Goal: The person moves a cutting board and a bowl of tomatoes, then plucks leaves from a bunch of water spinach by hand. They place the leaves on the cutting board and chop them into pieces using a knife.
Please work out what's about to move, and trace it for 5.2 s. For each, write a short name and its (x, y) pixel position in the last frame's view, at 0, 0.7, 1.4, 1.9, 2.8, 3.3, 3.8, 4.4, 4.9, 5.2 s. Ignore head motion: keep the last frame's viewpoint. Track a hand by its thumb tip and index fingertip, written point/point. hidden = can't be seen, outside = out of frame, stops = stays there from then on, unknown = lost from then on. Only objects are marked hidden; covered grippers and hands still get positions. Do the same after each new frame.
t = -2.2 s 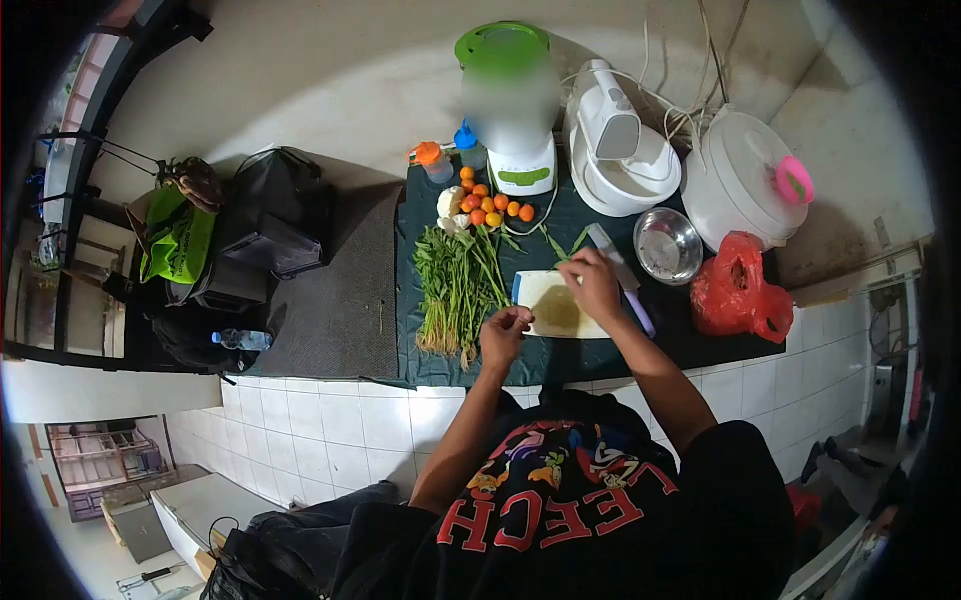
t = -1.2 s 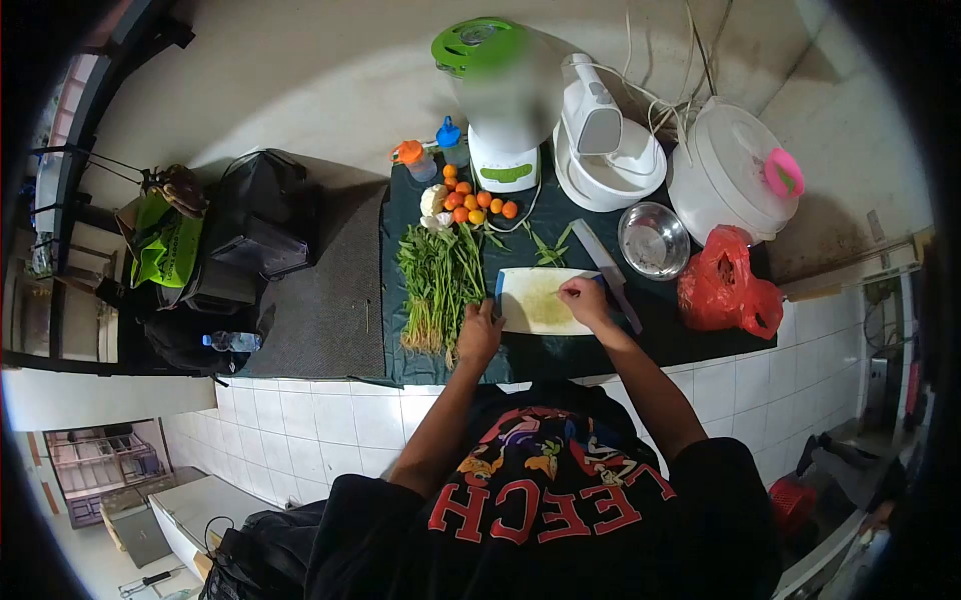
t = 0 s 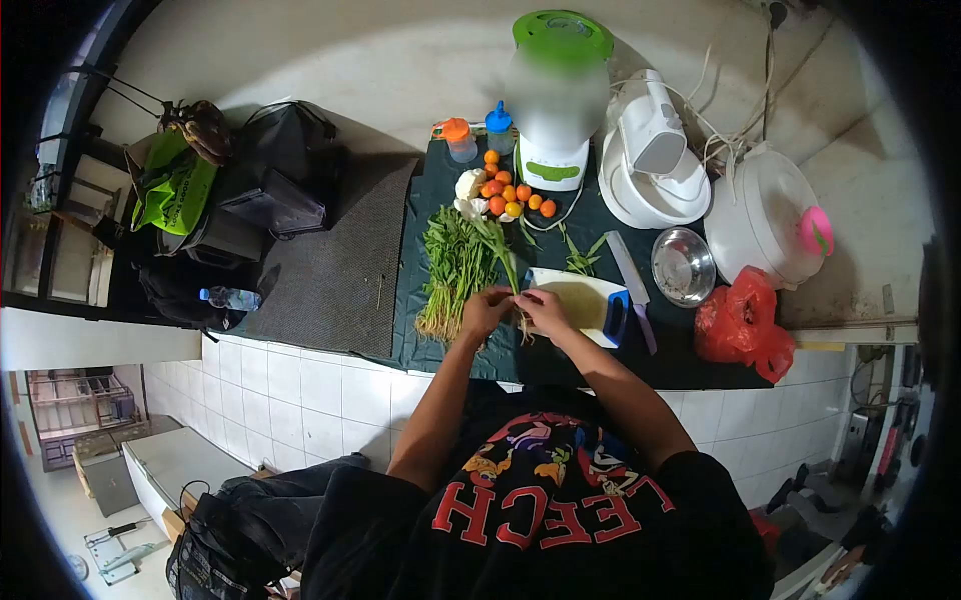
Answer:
kitchen knife with purple handle: (634, 285) (634, 285) (634, 285) (634, 285) (634, 285) (634, 285) (634, 285) (635, 287) (632, 293) (614, 329)
water spinach stalk: (510, 274) (571, 235) (560, 306) (573, 311) (561, 314) (553, 311) (539, 314) stops
left hand: (515, 295)/(512, 286) (492, 305)/(496, 288) (547, 310)/(550, 296) (564, 312)/(563, 305) (546, 310)/(551, 303) (564, 306)/(565, 291) (560, 301)/(552, 292) (564, 310)/(567, 300) stops
right hand: (517, 292)/(515, 295) (574, 250)/(568, 255) (579, 309)/(572, 300) (587, 307)/(583, 308) (579, 308)/(574, 302) (579, 299)/(575, 299) (576, 301)/(573, 300) (635, 310)/(643, 295) (635, 329)/(649, 323) (614, 350)/(622, 350)

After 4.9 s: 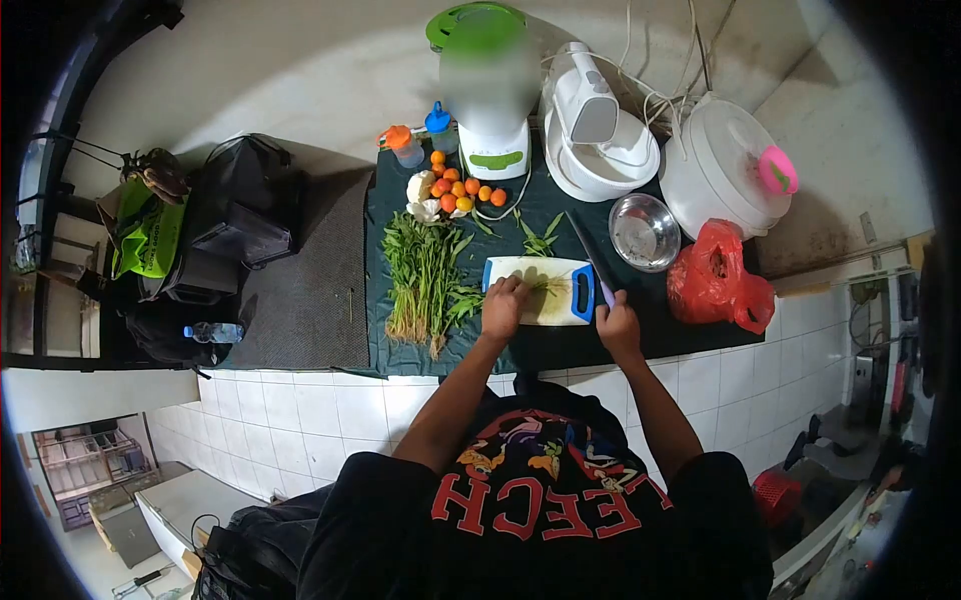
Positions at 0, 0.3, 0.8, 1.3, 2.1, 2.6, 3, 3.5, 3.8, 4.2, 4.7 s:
kitchen knife with purple handle: (596, 267) (581, 306) (576, 291) (576, 291) (576, 289) (574, 285) (575, 287) (576, 283) (565, 286) stops
left hand: (524, 292)/(528, 283) (524, 294)/(531, 285) (529, 278)/(527, 265) (536, 284)/(536, 266) (539, 278)/(540, 266) (542, 280)/(539, 271) (546, 280)/(545, 269) (547, 285)/(544, 276) (535, 287)/(539, 276) (532, 291)/(536, 283) (528, 280)/(529, 276)
right hand: (602, 302)/(617, 294) (583, 325)/(591, 325) (585, 324)/(593, 332) (585, 323)/(593, 331) (585, 321)/(592, 328) (585, 319)/(593, 328) (586, 320)/(594, 327) (589, 318)/(597, 325) (580, 324)/(587, 327) (576, 331)/(582, 320) (579, 329)/(586, 318)

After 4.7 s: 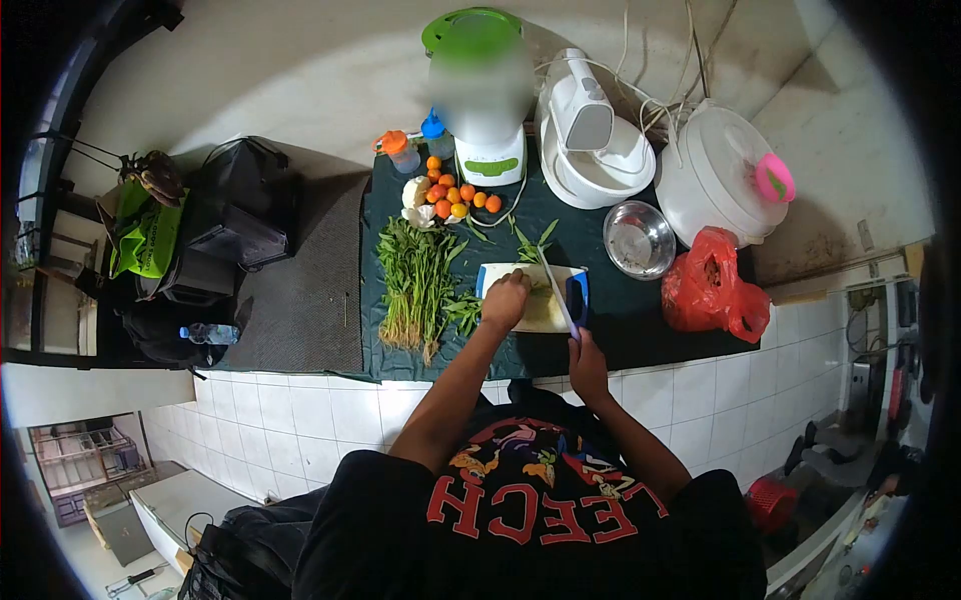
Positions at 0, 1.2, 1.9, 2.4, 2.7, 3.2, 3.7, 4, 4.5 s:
kitchen knife with purple handle: (560, 298) (560, 296) (543, 303) (529, 291) (525, 288) (511, 280) stops
water spinach stalk: (493, 303) (490, 304) (489, 303) (487, 305) (474, 308) (467, 311) (472, 310) stops
water spinach root ends: hidden hidden hidden (549, 294) (549, 294) (543, 287) (557, 304) (573, 317) (745, 280)
left hand: (521, 287)/(522, 283) (530, 290)/(527, 287) (530, 293)/(529, 286) (523, 293)/(526, 283) (506, 296)/(510, 284) (500, 301)/(505, 291) (509, 298)/(511, 291) stops
right hand: (572, 336)/(579, 326) (571, 334)/(576, 327) (557, 341)/(560, 323) (550, 331)/(552, 309) (545, 331)/(547, 308) (531, 299)/(529, 280) (558, 310)/(556, 301) (572, 320)/(573, 311) (742, 284)/(752, 277)

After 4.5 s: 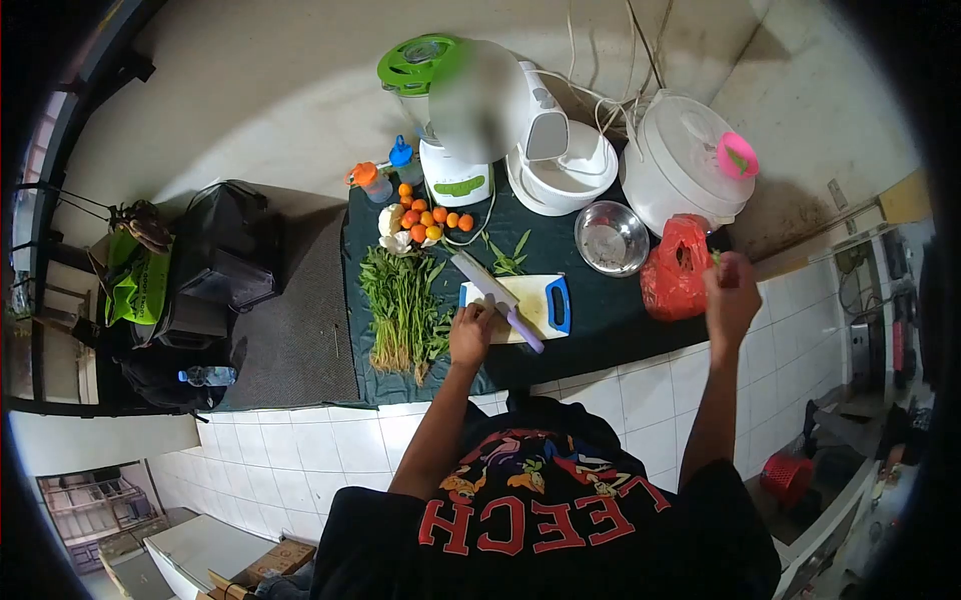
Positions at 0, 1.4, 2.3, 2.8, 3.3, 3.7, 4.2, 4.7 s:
water spinach stalk: (461, 325) (443, 324) (427, 317) (464, 294) (477, 302) (479, 306) stops
left hand: (490, 318)/(491, 307) (464, 304)/(460, 301) (423, 285)/(420, 281) (459, 283)/(456, 274) (474, 295)/(473, 290) (478, 299)/(478, 292) (484, 299)/(483, 292) (487, 296)/(488, 295)
right hand: (713, 263)/(722, 255) (508, 333)/(512, 315) (480, 316)/(478, 312) (465, 282)/(465, 274) (480, 289)/(480, 288) (493, 279)/(493, 276) (503, 259)/(506, 243) (494, 290)/(495, 288)

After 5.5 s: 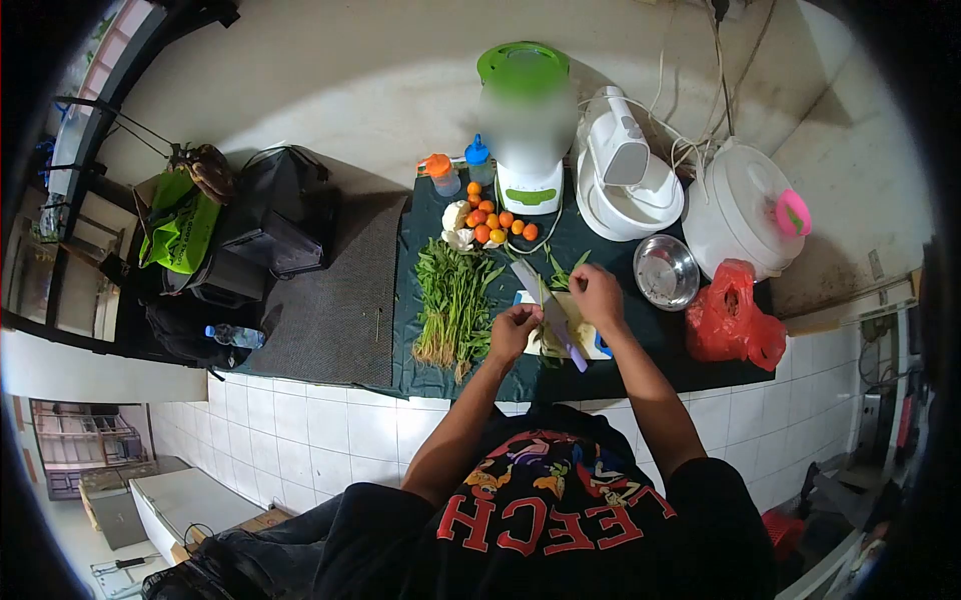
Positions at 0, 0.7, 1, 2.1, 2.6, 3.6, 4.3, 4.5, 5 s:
water spinach stalk: (541, 321) (539, 320) (539, 321) (539, 321) (538, 327) (535, 323) (540, 324) (534, 327) (507, 318)
left hand: (540, 310)/(541, 308) (537, 310)/(539, 308) (537, 313)/(538, 311) (532, 307)/(540, 307) (537, 316)/(537, 313) (527, 310)/(530, 307) (541, 323)/(537, 322) (538, 329)/(535, 330) (508, 316)/(511, 313)
right hand: (575, 275)/(578, 274) (545, 315)/(545, 310) (546, 316)/(546, 314) (546, 318)/(541, 317) (543, 323)/(543, 321) (542, 326)/(538, 322) (546, 328)/(547, 325) (543, 336)/(548, 331) (564, 270)/(563, 265)

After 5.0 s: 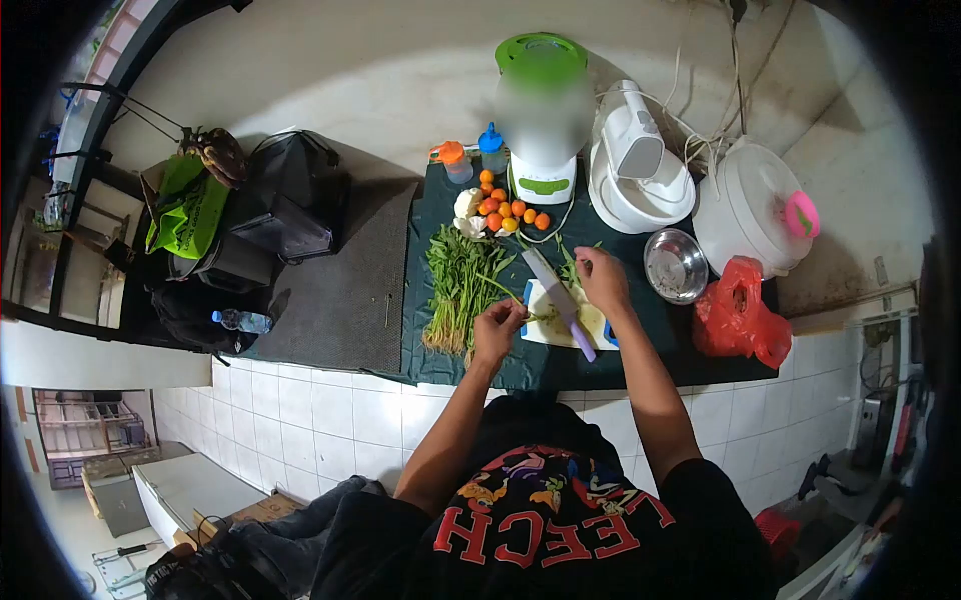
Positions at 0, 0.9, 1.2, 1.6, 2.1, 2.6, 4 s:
kitchen knife with purple handle: (560, 300) (560, 300) (560, 300) (560, 300) (560, 300) (561, 299) (562, 347)
water spinach stalk: (520, 306) (515, 306) (532, 301) (528, 305) (525, 324) (523, 321) (546, 316)
left hand: (520, 304)/(523, 302) (520, 311)/(520, 306) (535, 309)/(536, 303) (530, 321)/(537, 314) (517, 332)/(524, 329) (510, 309)/(512, 303) (538, 319)/(540, 315)
right hand: (577, 260)/(576, 255) (526, 315)/(531, 314) (538, 316)/(546, 314) (576, 262)/(575, 253) (550, 304)/(551, 307) (572, 340)/(581, 315) (570, 376)/(580, 382)

